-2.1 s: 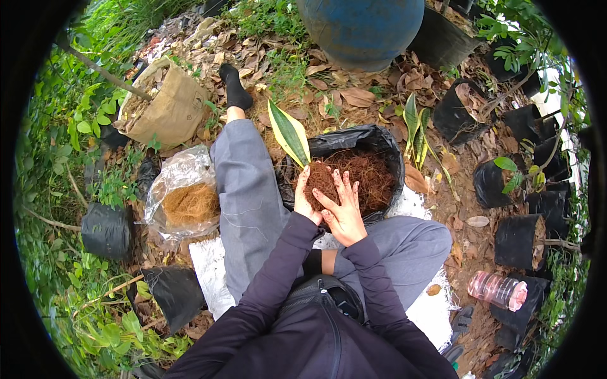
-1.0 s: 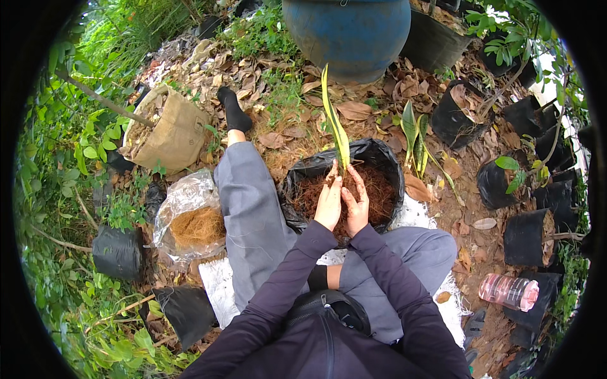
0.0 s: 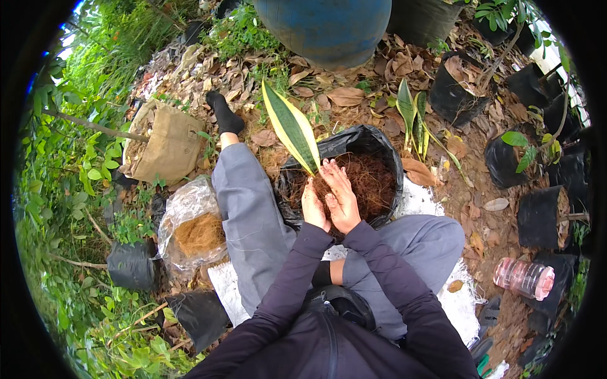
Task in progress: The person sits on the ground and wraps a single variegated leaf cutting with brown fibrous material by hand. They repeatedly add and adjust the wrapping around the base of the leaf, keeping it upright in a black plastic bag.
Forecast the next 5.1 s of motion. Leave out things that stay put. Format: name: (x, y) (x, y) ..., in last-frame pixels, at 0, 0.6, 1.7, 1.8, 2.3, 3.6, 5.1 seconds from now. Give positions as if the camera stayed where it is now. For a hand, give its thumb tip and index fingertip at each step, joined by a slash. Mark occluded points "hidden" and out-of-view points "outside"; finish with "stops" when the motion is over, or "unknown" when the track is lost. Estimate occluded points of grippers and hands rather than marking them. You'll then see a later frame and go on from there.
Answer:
variegated leaf cutting with fiber root ball: (301, 148) (298, 152) (295, 153) (295, 151) (292, 157) (287, 160) (273, 146)
left hand: (310, 179)/(322, 169) (311, 183)/(323, 172) (304, 189)/(316, 175) (305, 188)/(316, 174) (300, 186)/(313, 172) (291, 189)/(312, 176) (291, 184)/(309, 164)
right hand: (324, 195)/(319, 173) (325, 193)/(316, 177) (310, 206)/(307, 187) (310, 204)/(306, 187) (306, 205)/(302, 186) (307, 205)/(307, 183) (311, 199)/(310, 174)

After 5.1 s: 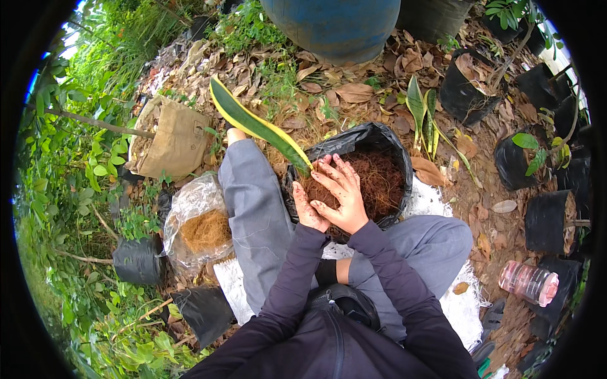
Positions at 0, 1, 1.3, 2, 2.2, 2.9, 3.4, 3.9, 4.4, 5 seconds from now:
variegated leaf cutting with fiber root ball: (280, 143) (301, 136) (318, 136) (281, 161) (285, 157) (287, 148) (290, 147) (297, 147) (301, 146) (306, 148)
left hand: (298, 182)/(317, 162) (297, 181)/(318, 163) (307, 176)/(321, 161) (295, 183)/(319, 171) (301, 180)/(315, 172) (298, 170)/(309, 164) (303, 175)/(312, 166) (311, 179)/(320, 170) (309, 178)/(321, 169) (315, 181)/(329, 171)
right hand: (319, 198)/(318, 172) (320, 196)/(325, 171) (325, 191)/(335, 167) (316, 202)/(313, 181) (314, 197)/(309, 178) (351, 227)/(347, 207) (352, 230)/(348, 214) (361, 209)/(362, 197) (362, 205)/(365, 191) (358, 194)/(361, 181)

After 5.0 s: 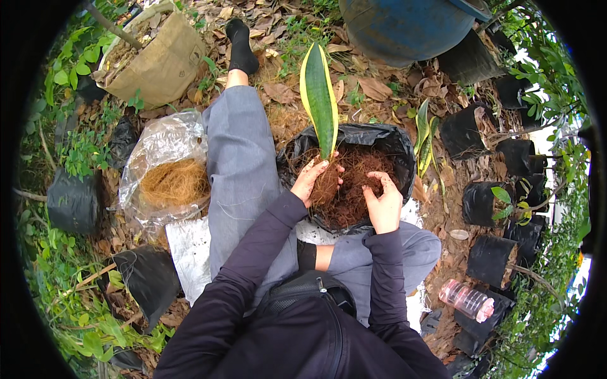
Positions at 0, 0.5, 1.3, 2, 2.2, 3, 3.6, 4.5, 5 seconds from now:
variegated leaf cutting with fiber root ball: (323, 123) (331, 126) (334, 130) (332, 132) (334, 131) (317, 129) (315, 125) (316, 118) (315, 115)
left hand: (324, 160)/(336, 154) (318, 156)/(339, 158) (317, 160)/(340, 160) (320, 160)/(336, 163) (320, 163)/(332, 164) (319, 162)/(333, 162) (311, 153)/(330, 158) (313, 151)/(331, 149) (305, 148)/(324, 146)
right hand: (366, 188)/(371, 176) (331, 189)/(336, 168) (322, 192)/(325, 169) (334, 188)/(336, 173) (337, 178)/(339, 171) (326, 182)/(326, 169) (322, 192)/(322, 177) (324, 165)/(328, 146) (315, 168)/(314, 151)

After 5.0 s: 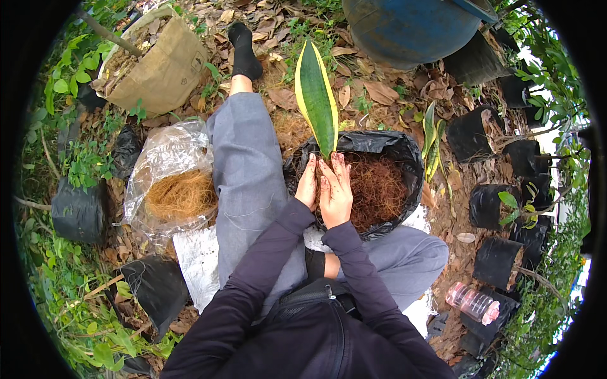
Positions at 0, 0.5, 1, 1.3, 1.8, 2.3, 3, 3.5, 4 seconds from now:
variegated leaf cutting with fiber root ball: (322, 123) (311, 120) (318, 124) (332, 131) (339, 133) (344, 132) (341, 136) (336, 133) (345, 138)
left hand: (312, 157)/(332, 154) (303, 145)/(330, 150) (308, 149)/(336, 156) (322, 158)/(343, 162) (343, 157)/(351, 159) (344, 156)/(351, 156) (331, 157)/(347, 154) (328, 161)/(343, 156) (338, 167)/(353, 163)
right hand: (324, 178)/(322, 160) (351, 212)/(354, 201) (337, 223)/(340, 211) (345, 221)/(345, 211) (361, 192)/(361, 178) (350, 199)/(353, 176) (354, 194)/(350, 174) (355, 192)/(360, 165) (365, 186)/(361, 164)

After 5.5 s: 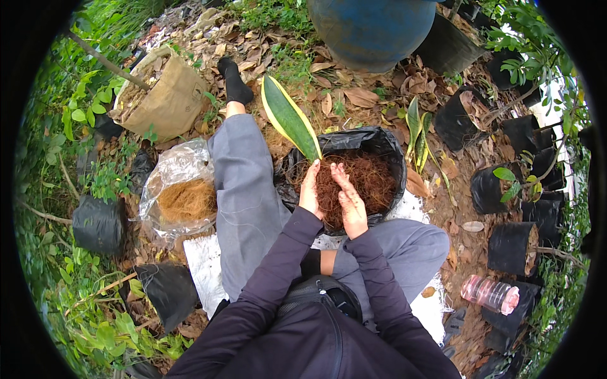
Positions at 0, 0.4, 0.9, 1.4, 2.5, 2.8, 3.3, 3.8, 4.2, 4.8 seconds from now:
variegated leaf cutting with fiber root ball: (303, 138) (299, 144) (297, 150) (300, 142) (307, 145) (301, 150) (304, 150) (293, 122) (304, 127) (328, 129)
left hand: (313, 163)/(329, 160) (310, 164)/(334, 161) (305, 164)/(325, 165) (312, 169)/(324, 162) (309, 171)/(329, 166) (304, 174)/(325, 166) (311, 174)/(331, 167) (292, 141)/(314, 141) (299, 147)/(323, 151) (312, 151)/(338, 155)
right hand: (340, 193)/(335, 170) (329, 201)/(337, 172) (332, 210)/(336, 191) (329, 195)/(327, 175) (324, 193)/(331, 173) (329, 194)/(331, 173) (334, 196)/(333, 174) (343, 211)/(342, 199) (338, 223)/(338, 214) (350, 176)/(349, 163)

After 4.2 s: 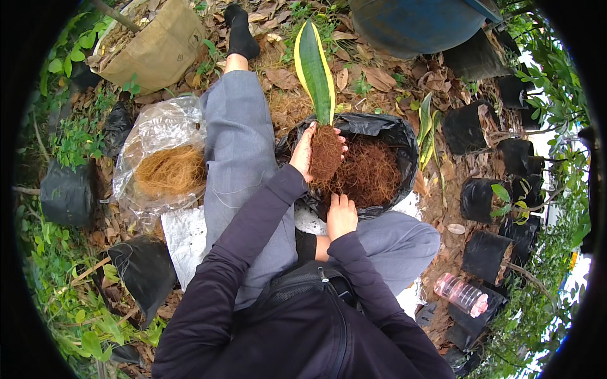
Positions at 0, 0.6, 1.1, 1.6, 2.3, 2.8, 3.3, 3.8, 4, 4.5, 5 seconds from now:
variegated leaf cutting with fiber root ball: (321, 99) (347, 108) (349, 108) (354, 114) (356, 113) (351, 112) (358, 117) (343, 112) (341, 111) (332, 108) (341, 107)
left hand: (311, 121)/(336, 130) (325, 128)/(350, 137) (330, 136)/(337, 132) (329, 134)/(347, 144) (324, 133)/(346, 143) (330, 138)/(346, 138) (333, 140)/(350, 144) (328, 138)/(345, 137) stops
right hand: (334, 206)/(335, 197) (365, 166)/(367, 152) (352, 163)/(356, 140) (344, 162)/(347, 144) (336, 168)/(337, 151) (336, 167)/(338, 149) (337, 160)/(340, 146) (334, 170)/(345, 146) (330, 170)/(345, 144) (325, 173)/(341, 138) (326, 160)/(337, 137)

